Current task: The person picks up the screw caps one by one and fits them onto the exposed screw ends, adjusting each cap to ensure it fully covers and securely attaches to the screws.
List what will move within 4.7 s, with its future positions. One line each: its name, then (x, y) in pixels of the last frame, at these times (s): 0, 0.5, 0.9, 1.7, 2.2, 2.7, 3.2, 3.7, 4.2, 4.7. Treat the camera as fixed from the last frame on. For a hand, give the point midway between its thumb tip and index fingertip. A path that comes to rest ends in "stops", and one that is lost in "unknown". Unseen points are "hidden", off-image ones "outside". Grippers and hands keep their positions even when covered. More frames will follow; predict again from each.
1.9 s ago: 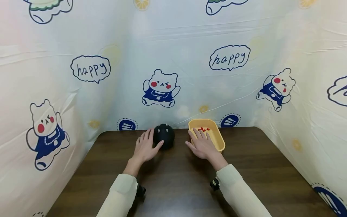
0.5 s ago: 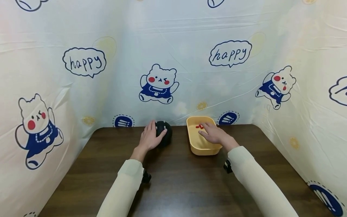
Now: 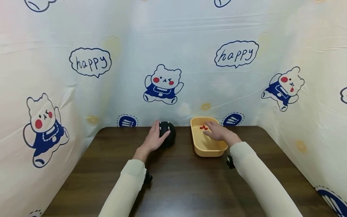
right hand: (199, 127) (201, 128) (201, 128) (201, 130) (201, 130) (204, 131) (202, 134) (198, 134) (196, 128) (196, 126)

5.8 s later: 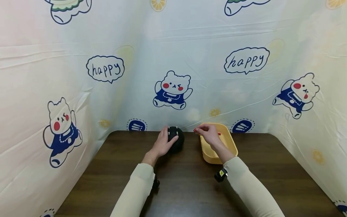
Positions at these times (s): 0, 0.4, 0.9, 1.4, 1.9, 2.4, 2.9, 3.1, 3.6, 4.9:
small red screw cap: (195, 131) (190, 130) (185, 129) (179, 128) (174, 128) (172, 129) (170, 129) stops
right hand: (191, 129) (186, 128) (180, 127) (175, 127) (171, 127) (168, 128) (165, 129) (165, 129) (164, 130) (164, 132)

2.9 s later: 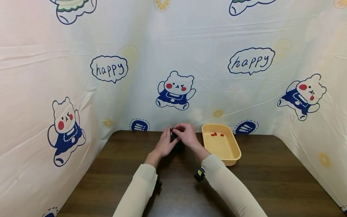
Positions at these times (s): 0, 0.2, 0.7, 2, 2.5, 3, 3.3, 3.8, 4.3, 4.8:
right hand: (168, 129) (168, 130) (167, 130) (166, 132) (169, 133) (178, 132) (184, 131) (193, 131) (200, 128) (208, 129)

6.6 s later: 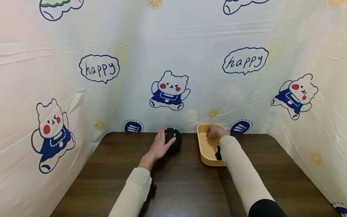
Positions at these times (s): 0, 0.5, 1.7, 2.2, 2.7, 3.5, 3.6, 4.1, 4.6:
small red screw cap: (207, 136) (206, 137) (203, 139) (202, 135) (202, 132) (193, 130) (191, 130) (184, 131) (179, 129)
right hand: (203, 137) (201, 136) (199, 138) (197, 134) (197, 130) (188, 130) (186, 130) (179, 130) (173, 129)

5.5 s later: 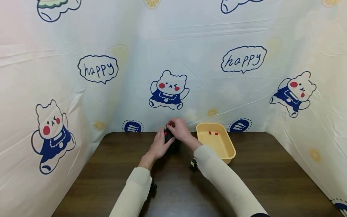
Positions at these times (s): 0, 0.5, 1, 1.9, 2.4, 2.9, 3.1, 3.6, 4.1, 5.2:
right hand: (162, 126) (161, 127) (161, 127) (168, 133) (178, 134) (189, 131) (192, 131) (198, 129) (202, 128) (204, 132)

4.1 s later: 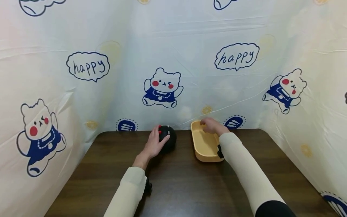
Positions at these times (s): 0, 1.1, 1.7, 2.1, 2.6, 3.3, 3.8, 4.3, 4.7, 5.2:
small red screw cap: (204, 130) (204, 130) (204, 131) (204, 132) (202, 134) (197, 141) (195, 137) (194, 134) (190, 132) (182, 130)
right hand: (196, 126) (198, 129) (200, 132) (199, 133) (198, 135) (193, 139) (191, 135) (188, 133) (184, 130) (177, 129)

